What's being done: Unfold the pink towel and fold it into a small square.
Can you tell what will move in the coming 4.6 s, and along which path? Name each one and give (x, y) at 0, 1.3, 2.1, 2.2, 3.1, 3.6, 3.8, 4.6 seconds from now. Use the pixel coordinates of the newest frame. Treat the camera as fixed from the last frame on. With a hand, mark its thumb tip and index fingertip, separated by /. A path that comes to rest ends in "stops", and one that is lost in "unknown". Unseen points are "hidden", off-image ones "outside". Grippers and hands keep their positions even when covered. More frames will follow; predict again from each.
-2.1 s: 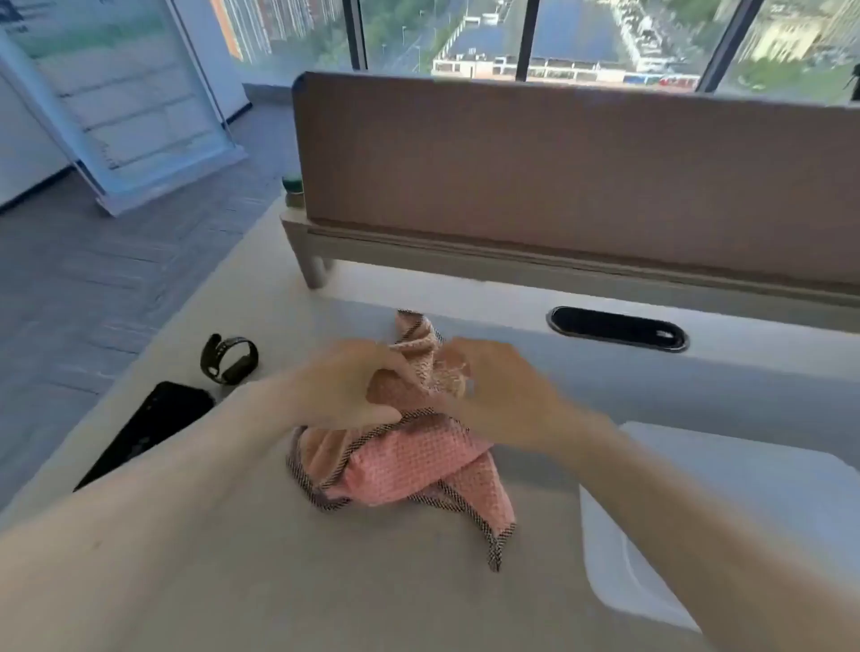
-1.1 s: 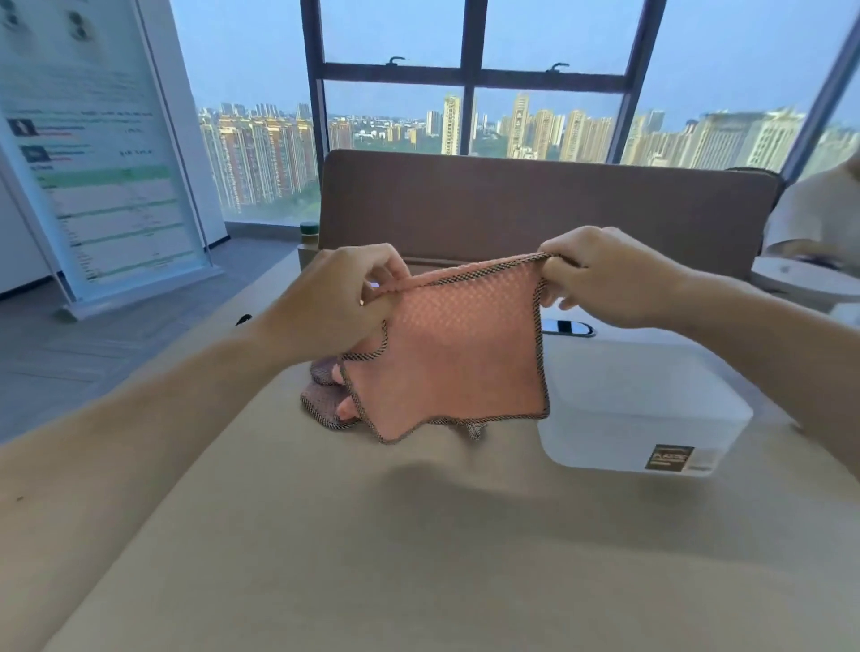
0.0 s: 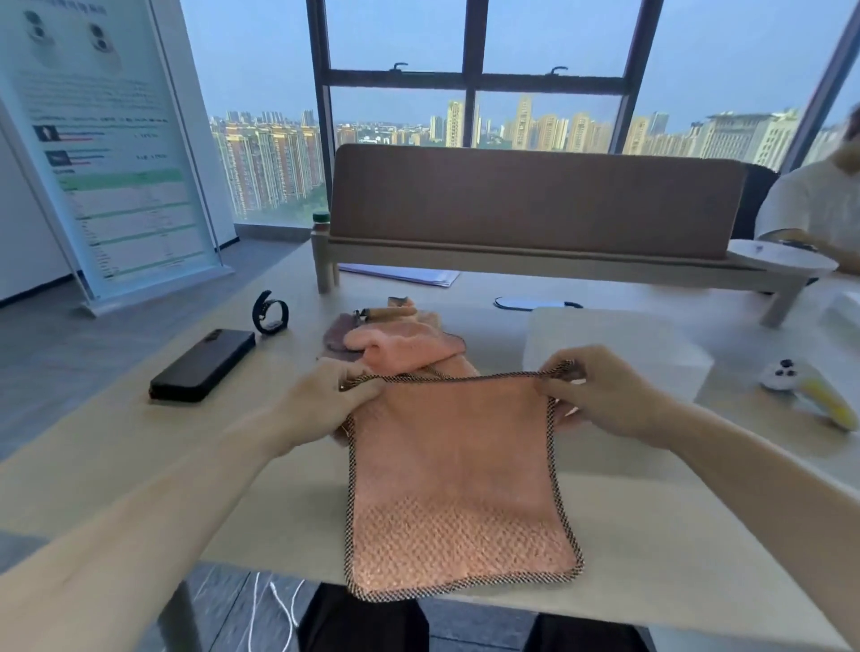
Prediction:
salmon-pink towel: (457, 484) (443, 467) (444, 437) (446, 419) (451, 435) (454, 426) (458, 432) (431, 443)
left hand: (381, 382)/(390, 396) (381, 544)/(388, 511) (369, 426)/(378, 434) (374, 386)/(381, 400) (398, 395)/(388, 394) (457, 429)/(449, 392) (447, 434)/(433, 384) (395, 415)/(384, 415)
right hand: (543, 386)/(545, 397) (501, 535)/(490, 486) (538, 431)/(524, 412) (531, 396)/(519, 376) (527, 415)/(519, 402) (453, 427)/(459, 399) (477, 439)/(493, 389) (424, 474)/(437, 412)

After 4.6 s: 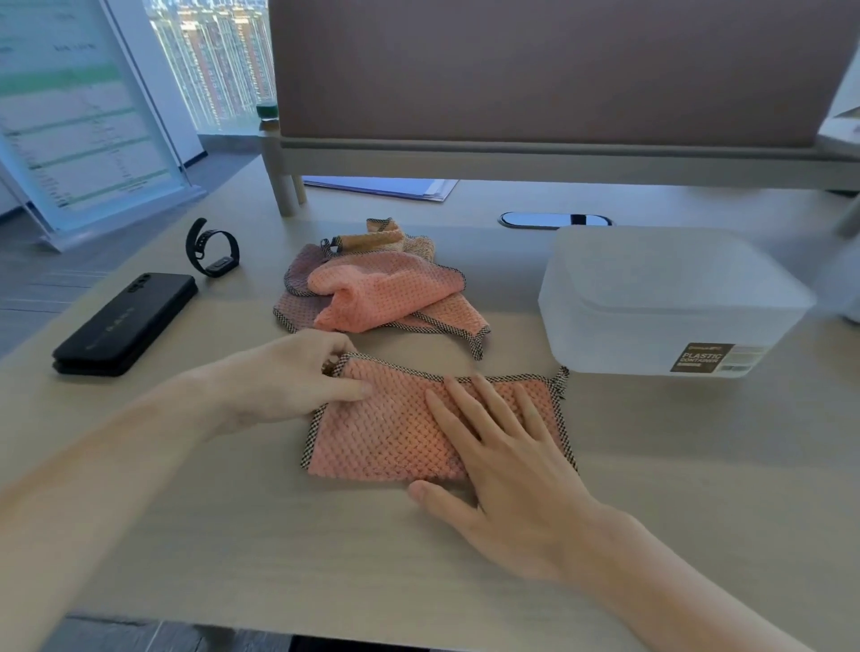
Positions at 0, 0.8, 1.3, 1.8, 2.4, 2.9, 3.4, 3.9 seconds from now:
salmon-pink towel: (423, 428) (496, 434) (505, 433) (511, 404) (467, 389) (456, 335) (494, 306) (496, 314)
bright pink towel: (383, 289) (383, 289) (383, 289) (383, 289) (386, 275) (345, 265) (314, 231) (371, 339)
purple towel: (298, 292) (298, 292) (298, 292) (298, 292) (294, 264) (246, 260) (248, 296) (248, 296)
tan towel: (383, 241) (383, 241) (383, 241) (383, 241) (383, 241) (329, 225) (335, 232) (335, 232)
peach towel: (453, 321) (453, 321) (453, 321) (453, 321) (453, 321) (395, 287) (384, 287) (384, 287)
left hand: (373, 387)/(360, 386) (499, 350)/(504, 334) (493, 404)/(493, 369) (521, 420)/(528, 353) (369, 301)/(380, 268) (340, 293)/(318, 254) (288, 182)/(299, 183) (369, 222)/(379, 255)
right hand: (413, 479)/(430, 383) (529, 394)/(543, 411) (546, 417)/(561, 406) (505, 411)/(511, 342) (466, 397)/(476, 327) (460, 324)/(469, 274) (443, 332)/(449, 285) (369, 424)/(395, 220)

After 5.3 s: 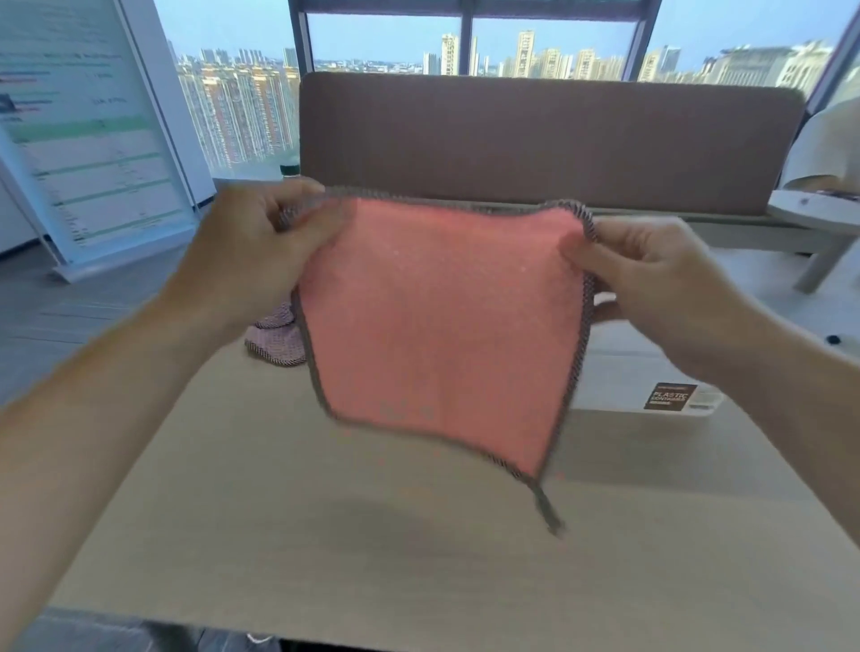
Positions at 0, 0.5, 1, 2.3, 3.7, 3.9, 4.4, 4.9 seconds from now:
bright pink towel: (443, 329) (442, 387) (441, 450) (435, 438) (466, 445) (468, 446) (447, 441) (425, 447)

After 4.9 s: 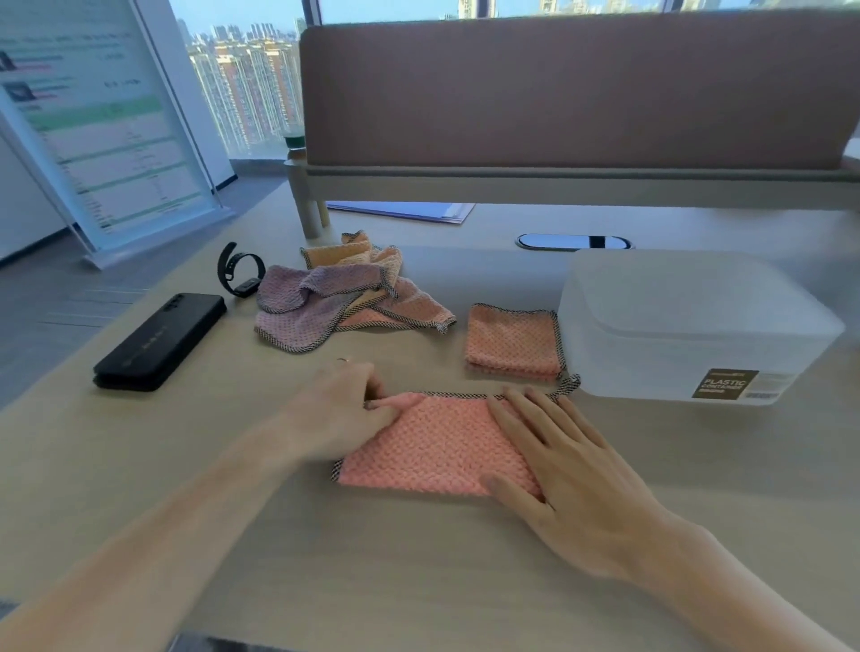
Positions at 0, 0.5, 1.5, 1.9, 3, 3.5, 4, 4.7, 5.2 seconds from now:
bright pink towel: (443, 444) (446, 423) (530, 457) (552, 451) (513, 450) (522, 441) (505, 340) (518, 316) (534, 277)
left hand: (401, 404)/(382, 403) (413, 343)/(428, 344) (544, 390)/(525, 392) (547, 420)/(539, 381) (496, 413)/(449, 377) (525, 425)/(516, 345) (492, 346)/(512, 301) (505, 324)/(518, 295) (509, 285)/(528, 260)
right hand: (489, 472)/(491, 389) (487, 473)/(496, 387) (572, 451)/(602, 439) (585, 445)/(615, 424) (537, 457)/(532, 381) (530, 453)/(535, 381) (558, 389)/(585, 350) (526, 433)/(543, 367) (523, 433)/(539, 375)

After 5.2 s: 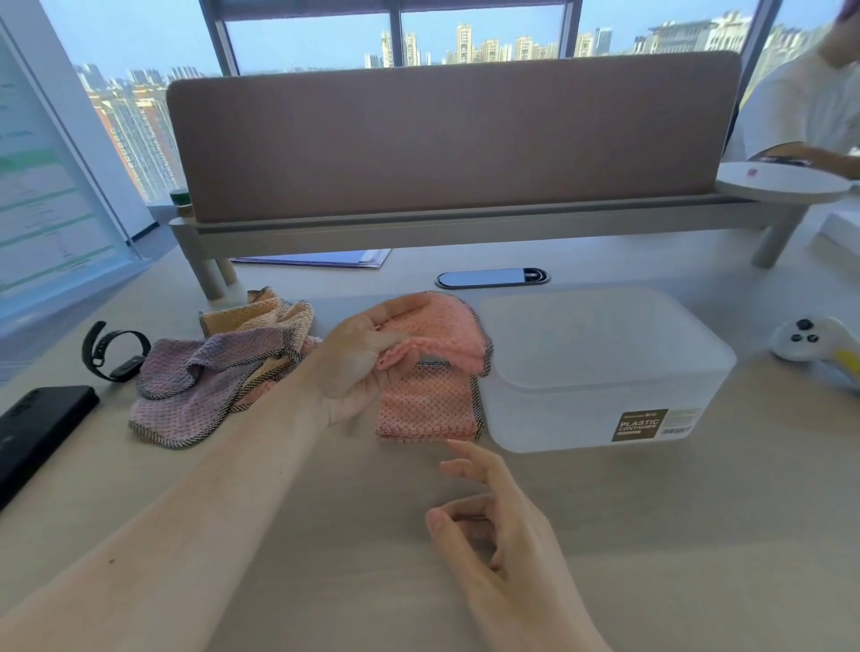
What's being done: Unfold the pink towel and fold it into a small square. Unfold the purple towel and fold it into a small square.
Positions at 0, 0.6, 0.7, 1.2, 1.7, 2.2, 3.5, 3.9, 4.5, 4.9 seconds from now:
bright pink towel: (438, 333) (430, 388) (426, 385) (426, 388) (423, 392) (425, 390) (414, 400) stops
purple towel: (196, 384) (196, 384) (196, 384) (196, 384) (196, 384) (196, 384) (203, 378) (205, 379) (160, 420) (205, 528)
left hand: (413, 344)/(431, 314) (429, 391)/(429, 353) (426, 383)/(417, 345) (395, 427)/(410, 405) (383, 430)/(399, 411) (393, 418)/(398, 401) (230, 358)/(240, 358) (238, 353)/(235, 364) (227, 237)/(217, 244) (263, 346)/(269, 331)
right hand: (434, 522)/(444, 453) (435, 492)/(444, 429) (436, 467)/(448, 400) (438, 487)/(468, 427) (438, 485)/(457, 421) (434, 487)/(463, 427) (432, 494)/(448, 432) (426, 486)/(427, 438) (170, 341)/(199, 191) (359, 318)/(344, 339)

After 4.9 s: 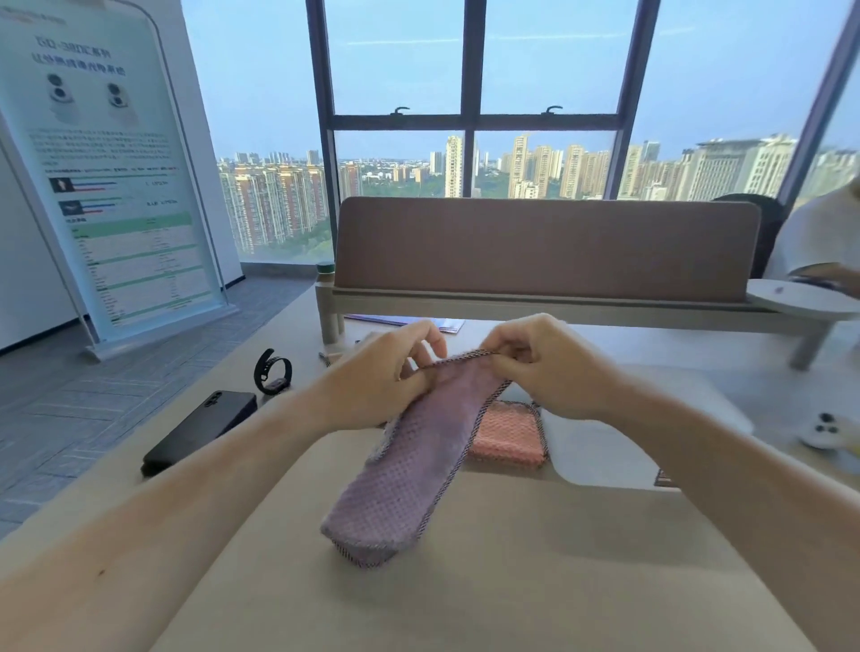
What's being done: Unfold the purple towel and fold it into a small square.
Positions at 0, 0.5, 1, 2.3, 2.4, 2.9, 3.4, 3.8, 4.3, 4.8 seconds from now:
purple towel: (410, 464) (486, 421) (482, 585) (493, 572) (498, 565) (506, 559) (492, 532) (492, 521) (494, 517) (491, 524)
left hand: (432, 371)/(441, 361) (378, 310)/(389, 319) (404, 429)/(392, 443) (414, 637)/(405, 645) (410, 603)/(409, 607) (403, 587)/(401, 591) (421, 490)/(426, 490) (423, 480)/(427, 480) (444, 470)/(445, 454) (458, 524)/(442, 463)
right hand: (493, 360)/(485, 371) (586, 316)/(580, 323) (562, 421)/(565, 430) outside (588, 646)/outside (622, 619)/(608, 606) (551, 495)/(560, 496) (554, 489)/(560, 491) (544, 477)/(545, 465) (512, 547)/(539, 476)

